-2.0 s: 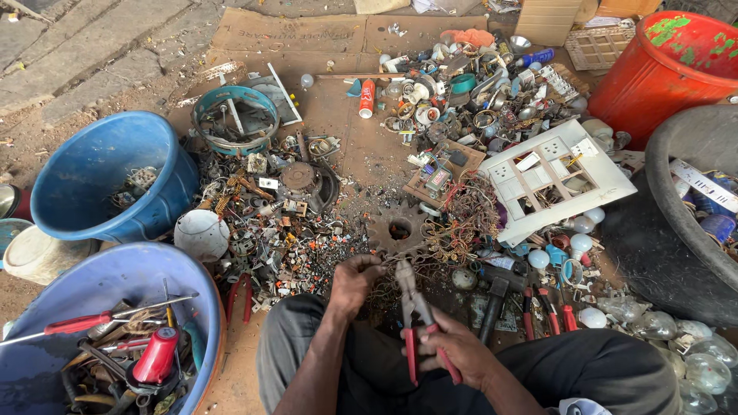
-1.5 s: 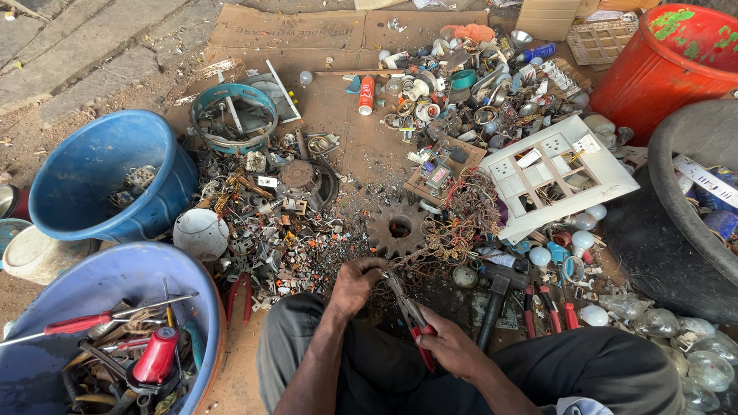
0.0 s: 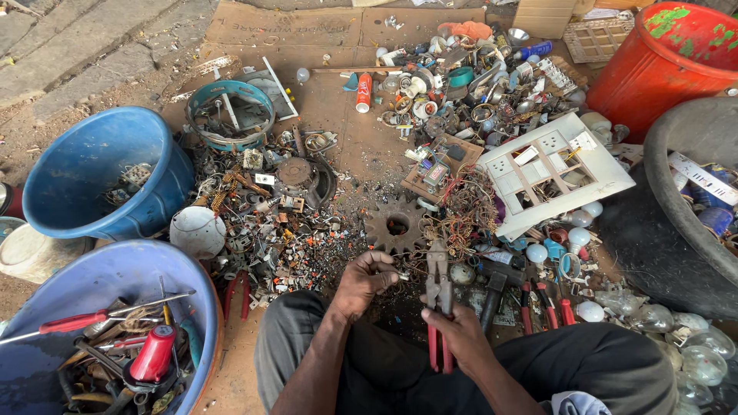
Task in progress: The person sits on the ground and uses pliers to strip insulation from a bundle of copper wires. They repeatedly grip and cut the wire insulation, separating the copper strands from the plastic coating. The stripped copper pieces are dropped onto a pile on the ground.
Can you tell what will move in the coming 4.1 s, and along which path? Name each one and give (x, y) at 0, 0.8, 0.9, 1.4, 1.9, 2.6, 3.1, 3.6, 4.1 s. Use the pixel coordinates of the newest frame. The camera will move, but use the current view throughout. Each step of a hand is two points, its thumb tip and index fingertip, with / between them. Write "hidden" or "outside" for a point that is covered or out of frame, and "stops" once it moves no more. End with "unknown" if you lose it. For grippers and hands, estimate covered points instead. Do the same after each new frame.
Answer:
red-handled pliers: (438, 295) (444, 278) (447, 282) (443, 278) (444, 283) (463, 303) (416, 274) (445, 277) (431, 283)
tangled bundle of copper wires: (390, 300) (383, 271) stops
small metal terminal pieces: (402, 277) (419, 287) (418, 285) (428, 297) hidden hidden (665, 340) hidden hidden
left hand: (395, 275)/(393, 261) (415, 288)/(416, 279) (413, 286)/(414, 276) (422, 295)/(425, 291) (373, 270)/(373, 271) (431, 258)/(451, 271) (682, 325)/(684, 324) (732, 374)/outside (428, 259)/(421, 239)
right hand: (425, 313)/(423, 305) (429, 302)/(450, 271) (434, 302)/(453, 272) (429, 303)/(433, 294) (434, 305)/(435, 297) (466, 299)/(464, 288) (472, 310)/(473, 299) (467, 306)/(472, 293) (419, 309)/(418, 308)

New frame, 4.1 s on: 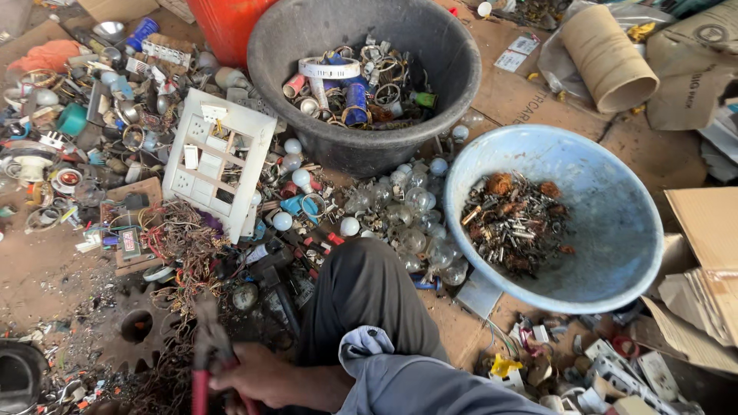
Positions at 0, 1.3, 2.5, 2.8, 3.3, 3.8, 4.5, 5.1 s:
red-handled pliers: (211, 346) (232, 316) (241, 325) (234, 337) (213, 379) (226, 342) (222, 349) (222, 346)
tangled bundle of copper wires: (173, 363) (171, 394) (179, 347) (167, 375) (172, 383) (195, 359) (219, 358) (224, 357)
left hand: (174, 341)/(149, 333) (128, 408)/(140, 398) (149, 388)/(156, 377) (135, 397)/(140, 380) (151, 394)/(146, 372) (174, 383)/(177, 373) (216, 376)/(221, 378) (197, 360)/(203, 365)
right hand: (218, 381)/(221, 377) (233, 345)/(234, 331) (250, 347)/(247, 332) (247, 360)/(239, 350) (236, 403)/(217, 366) (241, 372)/(228, 338) (235, 378)/(222, 348) (235, 375)/(222, 345)

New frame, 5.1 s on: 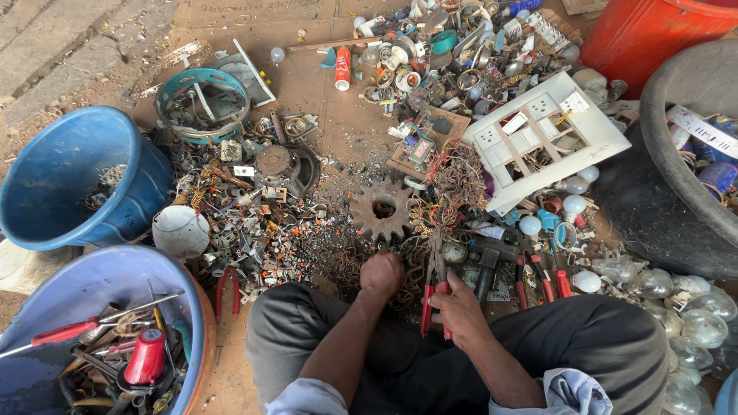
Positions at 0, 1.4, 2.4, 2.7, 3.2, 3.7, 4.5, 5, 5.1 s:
red-handled pliers: (436, 270) (408, 275) (395, 290) (398, 291) (405, 290) (399, 285) (401, 283) (401, 284) (412, 283)
tangled bundle of copper wires: (406, 274) (378, 267) (370, 276) (373, 278) (373, 281) (380, 268) (378, 265) stops
left hand: (395, 260)/(392, 266) (366, 246)/(368, 240) (366, 241)/(368, 235) (369, 247)/(374, 243) (373, 248)/(380, 249) (377, 241)/(380, 238) (378, 251)/(383, 245) (359, 235)/(373, 252) (351, 234)/(366, 242)
right hand: (432, 298)/(433, 269) (418, 313)/(416, 274) (409, 326)/(396, 282) (416, 328)/(401, 286) (411, 318)/(406, 278) (396, 304)/(393, 308) (398, 309)/(397, 292) (398, 310)/(400, 289) (401, 306)/(401, 288)

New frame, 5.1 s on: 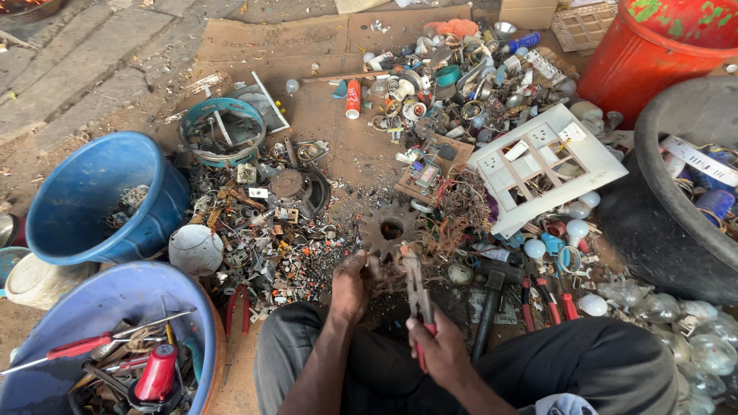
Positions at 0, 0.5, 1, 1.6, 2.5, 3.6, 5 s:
red-handled pliers: (419, 300) (405, 324) (431, 329) (478, 277) (450, 289) (452, 271) (426, 274)
tangled bundle of copper wires: (387, 277) (382, 282) (411, 293) (423, 296) (409, 271) (417, 280) (396, 279)
left hand: (359, 251)/(374, 259) (353, 255)/(363, 249) (400, 279)/(392, 288) (418, 295)/(404, 292) (391, 266)/(397, 273) (397, 267)/(398, 272) (398, 303)/(397, 299)
right hand: (408, 322)/(408, 304) (407, 348)/(411, 349) (438, 358)/(453, 366) (471, 300)/(480, 308) (443, 313)/(454, 315) (433, 291)/(444, 281) (425, 311)/(431, 300)

